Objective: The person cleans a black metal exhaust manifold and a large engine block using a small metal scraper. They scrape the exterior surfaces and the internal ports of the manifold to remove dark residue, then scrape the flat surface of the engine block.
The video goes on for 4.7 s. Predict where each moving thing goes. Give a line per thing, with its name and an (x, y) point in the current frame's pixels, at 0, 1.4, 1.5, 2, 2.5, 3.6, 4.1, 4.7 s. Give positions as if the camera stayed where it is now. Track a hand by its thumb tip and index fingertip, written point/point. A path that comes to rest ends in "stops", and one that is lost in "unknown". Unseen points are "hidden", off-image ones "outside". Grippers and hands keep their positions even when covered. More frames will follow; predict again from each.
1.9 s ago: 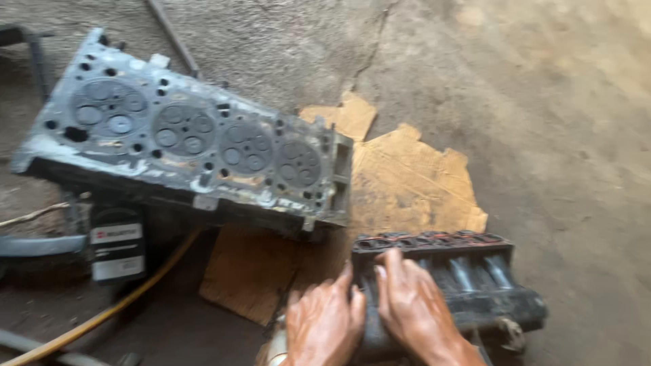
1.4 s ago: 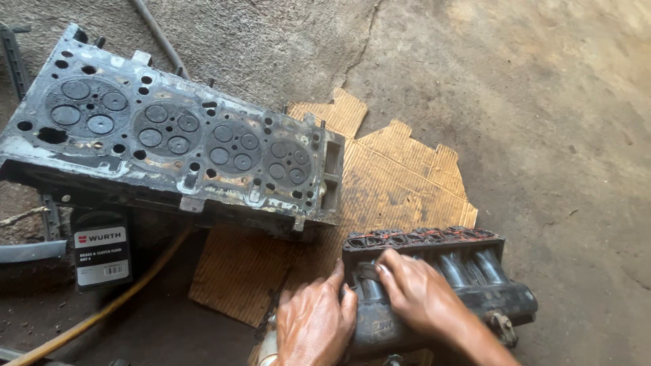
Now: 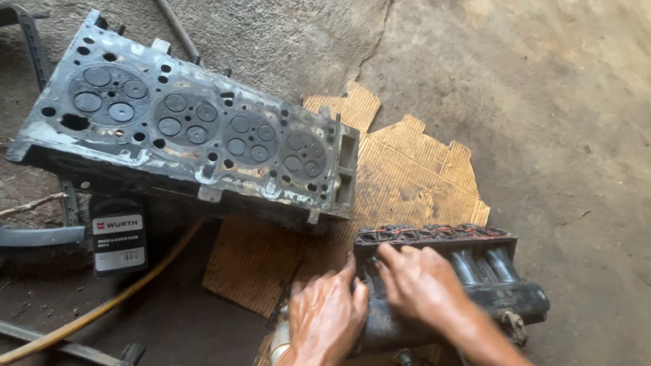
small metal scraper: hidden (373, 275) (374, 275) (384, 261) (375, 274) (399, 266) (383, 264) (368, 281)
left hand: (360, 283)/(351, 253) (370, 327)/(381, 274) (356, 331)/(382, 273) (333, 333)/(337, 252) (355, 336)/(385, 279) (328, 287)/(332, 255) (346, 290)/(338, 293) (341, 290)/(335, 289)
right hand: (379, 268)/(379, 251) (396, 286)/(380, 274) (402, 287)/(383, 277) (396, 280)/(387, 259) (390, 293)/(377, 276) (400, 272)/(399, 254) (387, 265)/(389, 264) (379, 274)/(383, 273)

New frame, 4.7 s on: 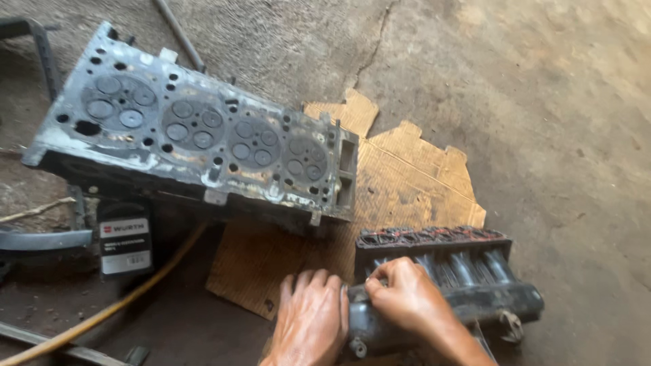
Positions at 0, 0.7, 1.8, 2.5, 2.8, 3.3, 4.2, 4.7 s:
small metal scraper: (368, 284) hidden (381, 273) (378, 277) (387, 280) hidden hidden hidden
left hand: (342, 291)/(336, 291) (336, 287)/(334, 284) (332, 289)/(326, 287) (338, 288)/(333, 286) (371, 309)/(347, 292) (390, 353)/(351, 284) (381, 356)/(349, 282) (382, 356)/(350, 280)
right hand: (379, 276)/(383, 275) (367, 281)/(363, 264) (391, 279)/(392, 263) (382, 263)/(383, 249) (391, 271)/(390, 261) (389, 281)/(385, 273) (410, 267)/(404, 258) (416, 269)/(419, 268)

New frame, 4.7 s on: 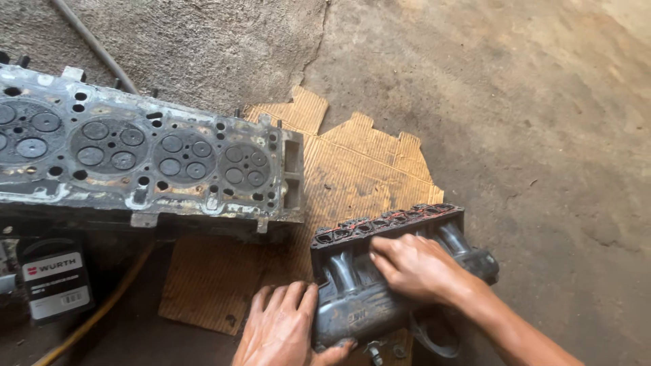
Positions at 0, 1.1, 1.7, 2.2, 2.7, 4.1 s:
small metal scraper: hidden hidden hidden (369, 255) hidden (387, 249)
left hand: (347, 352)/(312, 279) (347, 352)/(310, 280) (345, 354)/(307, 280) (342, 347)/(308, 276) (344, 350)/(310, 281) (354, 347)/(341, 281)
right hand: (375, 260)/(379, 258) (379, 259)/(385, 256) (379, 251)/(384, 245) (371, 247)/(375, 244) (374, 256)/(377, 246) (404, 258)/(396, 244)

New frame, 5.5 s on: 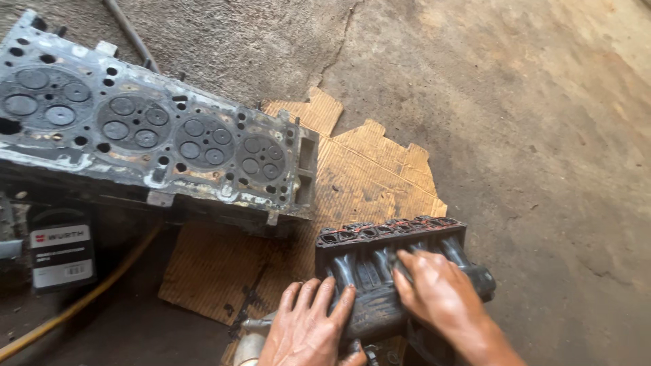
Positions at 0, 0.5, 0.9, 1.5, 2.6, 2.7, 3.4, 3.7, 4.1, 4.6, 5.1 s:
small metal scraper: (402, 269) (407, 265) (410, 261) (417, 256) (408, 265) (409, 267) (415, 247) (426, 251) (440, 256) (447, 281) (426, 303)
left hand: (357, 355)/(346, 285) (354, 354)/(347, 284) (351, 351)/(345, 285) (354, 340)/(347, 284) (351, 344)/(345, 290) (353, 343)/(347, 288) (352, 334)/(346, 282) (352, 343)/(345, 286) (352, 350)/(347, 280) (347, 355)/(342, 278) (348, 349)/(336, 277)
right hand: (396, 272)/(399, 254) (403, 264)/(403, 258) (410, 257)/(416, 252) (420, 263)/(413, 266) (411, 251)/(414, 255) (418, 254)/(418, 256) (420, 252)/(423, 251) (425, 259)/(425, 255) (442, 254)/(442, 249) (443, 287)/(437, 277) (420, 302)/(421, 292)

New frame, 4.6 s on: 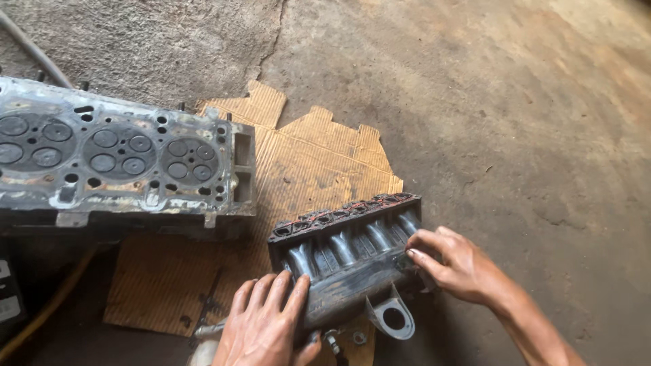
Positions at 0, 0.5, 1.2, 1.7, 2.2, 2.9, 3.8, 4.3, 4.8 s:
small metal scraper: (407, 256) (385, 282) (341, 287) (342, 299) (354, 297) (335, 291) (387, 273) (406, 273) (405, 278)
left hand: (315, 345)/(302, 270) (316, 340)/(297, 270) (301, 347)/(291, 272) (296, 348)/(291, 275) (299, 352)/(292, 280) (305, 349)/(296, 275) (297, 350)/(290, 278) (302, 349)/(287, 281) (296, 352)/(290, 280)
right hand: (403, 263)/(398, 254) (379, 281)/(381, 272) (346, 280)/(349, 275) (349, 289)/(353, 281) (349, 288)/(357, 284) (334, 282)/(332, 275) (391, 267)/(394, 260) (416, 270)/(412, 259) (410, 278)/(411, 270)

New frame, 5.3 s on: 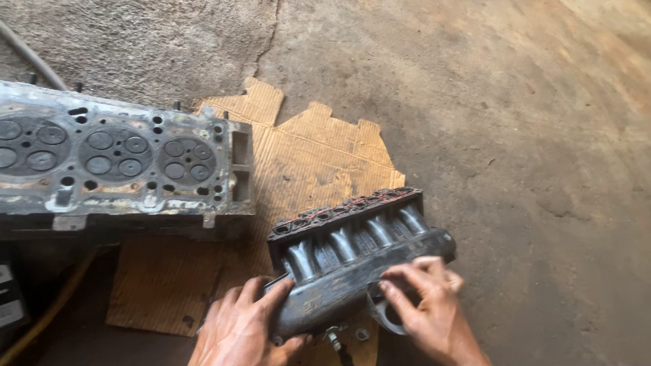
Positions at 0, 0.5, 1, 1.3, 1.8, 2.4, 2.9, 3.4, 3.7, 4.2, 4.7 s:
small metal scraper: (380, 289) (334, 321) (448, 230) (424, 222) (418, 226) (413, 223) (405, 224) (400, 221) (404, 224) (423, 203) (413, 218)
left hand: (301, 346)/(291, 275) (290, 322)/(294, 280) (278, 308)/(282, 282) (340, 310)/(325, 268) (350, 326)/(333, 268) (352, 323)/(333, 264) (347, 324)/(334, 265) stops
right hand: (388, 287)/(390, 276) (345, 315)/(349, 300) (446, 229)/(447, 221) (423, 229)/(425, 225) (421, 229)/(419, 224) (419, 228)/(417, 222) (409, 228)/(409, 221) (402, 220)/(403, 216) (406, 215)/(413, 203) (425, 210)/(423, 201) (417, 222)/(420, 211)

